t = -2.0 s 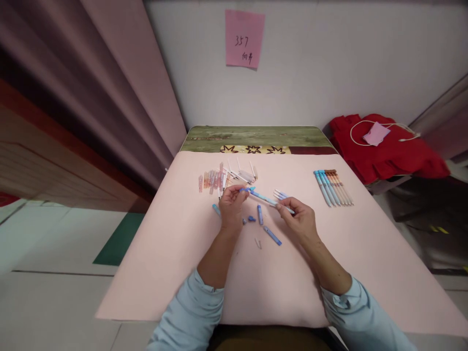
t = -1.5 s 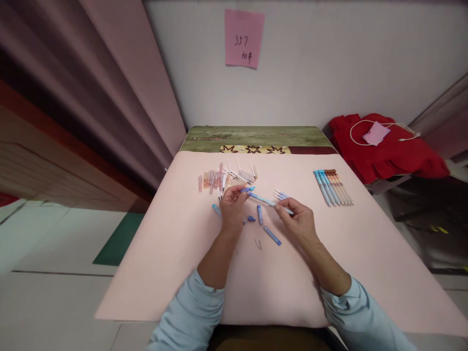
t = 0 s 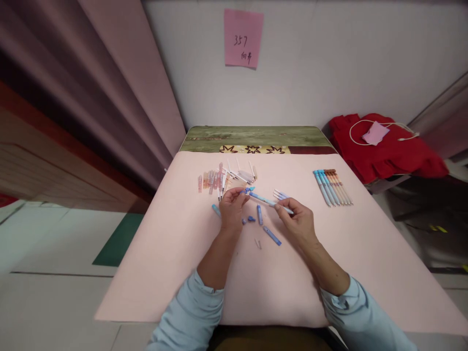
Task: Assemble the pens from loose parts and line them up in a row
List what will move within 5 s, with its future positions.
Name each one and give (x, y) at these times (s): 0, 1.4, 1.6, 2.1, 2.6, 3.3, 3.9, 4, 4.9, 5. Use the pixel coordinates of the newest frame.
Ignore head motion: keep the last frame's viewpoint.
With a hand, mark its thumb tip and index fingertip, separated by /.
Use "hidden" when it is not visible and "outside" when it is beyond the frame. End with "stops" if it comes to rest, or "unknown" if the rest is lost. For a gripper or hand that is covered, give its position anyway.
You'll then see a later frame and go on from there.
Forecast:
light blue pen with blue topper: (266, 201) (259, 203) (259, 202) (256, 204) (257, 203) (254, 203) (275, 182) (301, 173) (315, 181) (314, 182)
left hand: (247, 192)/(242, 190) (244, 191)/(245, 187) (253, 194)/(246, 184) (255, 193)/(245, 184) (255, 193)/(246, 185) (252, 192)/(239, 181) (251, 191)/(241, 182) (250, 191)/(245, 184) (250, 193)/(249, 189) (249, 192)/(249, 189)
right hand: (277, 207)/(277, 210) (268, 214)/(271, 216) (267, 214)/(269, 216) (262, 218)/(265, 219) (263, 216)/(265, 218) (263, 218)/(263, 216) (285, 200)/(285, 201) (307, 190)/(307, 191) (324, 196)/(324, 198) (324, 196)/(325, 197)

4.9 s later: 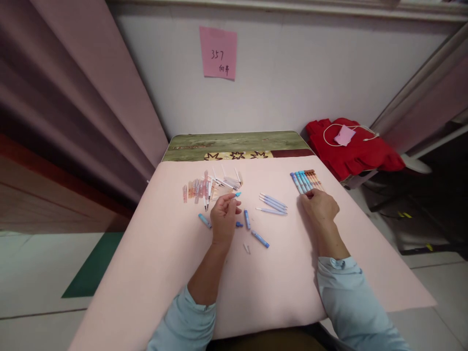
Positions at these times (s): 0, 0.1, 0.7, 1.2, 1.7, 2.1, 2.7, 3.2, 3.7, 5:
left hand: (235, 200)/(235, 196) (234, 200)/(234, 196) (192, 196)/(189, 192) (179, 204)/(177, 200) (182, 205)/(182, 203) (184, 206)/(184, 202) (183, 205)/(183, 202) (183, 205)/(182, 203) (198, 217)/(198, 212) (246, 224)/(238, 218)
right hand: (305, 197)/(306, 198) (305, 196)/(306, 197) (278, 194)/(279, 203) (296, 187)/(293, 194) (284, 196)/(283, 201) (278, 199)/(278, 202) (281, 196)/(280, 200) (263, 210)/(263, 210) (245, 215)/(251, 220) (253, 213)/(250, 210)

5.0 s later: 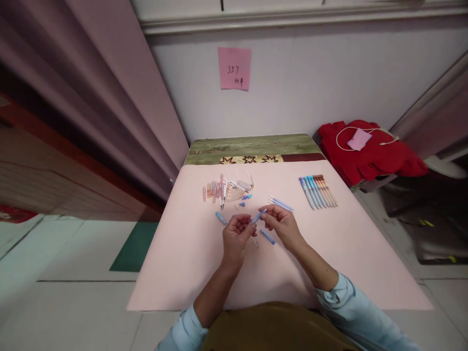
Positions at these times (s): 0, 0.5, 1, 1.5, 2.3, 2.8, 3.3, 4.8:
left hand: (256, 224)/(250, 218) (256, 225)/(252, 220) (254, 230)/(255, 225) stops
right hand: (262, 215)/(260, 212) (266, 213)/(262, 212) (264, 219)/(265, 219) (261, 222)/(261, 219) (264, 222)/(266, 213) (263, 222)/(268, 219) (264, 218)/(265, 215) (262, 223)/(257, 218)

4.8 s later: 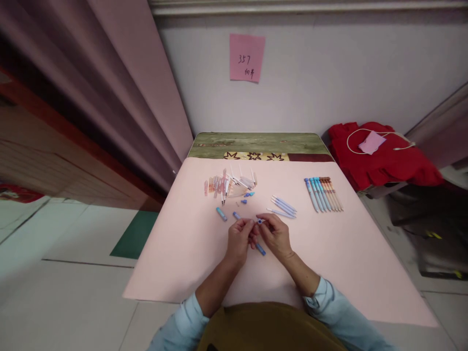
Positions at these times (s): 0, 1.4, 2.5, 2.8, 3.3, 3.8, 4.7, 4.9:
light blue pen barrel: (279, 214) (263, 226) (260, 224) (262, 225) (255, 217) (256, 218) (258, 218) (262, 220)
blue pen cap: (259, 221) (240, 211) (244, 216) (246, 215) (243, 211) stops
left hand: (254, 220)/(255, 226) (240, 212)/(240, 211) (252, 216)/(251, 218) (253, 216)/(252, 217) (252, 214)/(247, 212) stops
right hand: (263, 223)/(258, 217) (268, 229)/(266, 227) (269, 230)/(266, 228) (271, 230)/(268, 227) (263, 220)/(258, 216) (264, 221)/(262, 220) stops

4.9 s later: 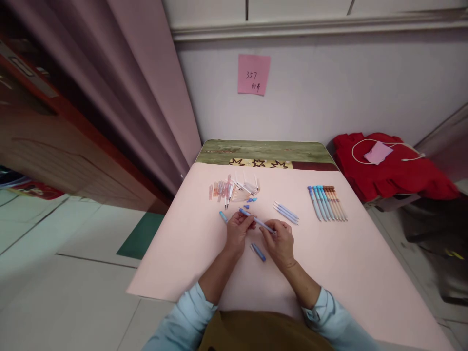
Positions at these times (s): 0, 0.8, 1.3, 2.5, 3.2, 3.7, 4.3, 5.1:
light blue pen barrel: (263, 224) (263, 226) (262, 227) (262, 222) (263, 222) (263, 222) (260, 221) (310, 197)
blue pen cap: (246, 213) (247, 214) (249, 215) (253, 212) (255, 211) (255, 211) (255, 212) (308, 189)
small blue pen topper: (246, 206) (246, 206) (246, 206) (247, 206) (250, 205) (250, 205) (251, 203) (308, 185)
left hand: (254, 216)/(250, 216) (256, 217)/(251, 217) (258, 219)/(253, 219) (245, 201)/(245, 201) (249, 202)/(248, 203) (251, 204)/(249, 204) (253, 203)/(250, 204) (228, 214)/(224, 209)
right hand: (262, 227)/(266, 226) (261, 227)/(264, 228) (260, 228)/(261, 224) (266, 227)/(265, 227) (267, 226)/(266, 227) (266, 226)/(266, 227) (263, 227)/(262, 226) (317, 208)/(317, 209)

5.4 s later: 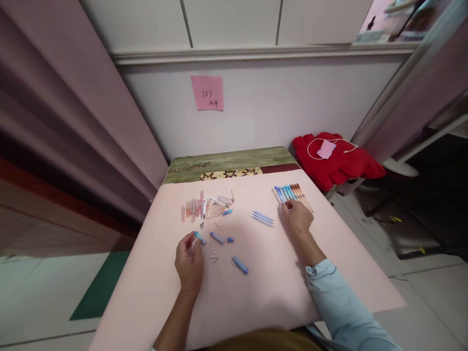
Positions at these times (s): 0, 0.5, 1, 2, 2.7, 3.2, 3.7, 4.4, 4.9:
light blue pen barrel: (261, 220) (261, 220) (261, 220) (261, 220) (261, 220) (259, 223) (253, 230) (234, 244) hidden
left hand: (199, 241)/(193, 234) (199, 241)/(195, 235) (198, 243)/(195, 238) (201, 245)/(202, 243) (202, 235)/(204, 232) (197, 234)/(199, 231) (199, 235)/(201, 232) (198, 236)/(201, 231) (210, 236)/(210, 229)
right hand: (286, 205)/(286, 205) (285, 205)/(286, 205) (268, 215)/(269, 217) (257, 230)/(258, 231) (265, 225)/(268, 227) (265, 226)/(268, 226) (258, 231)/(260, 231) (226, 245)/(230, 240) (224, 241)/(227, 241)

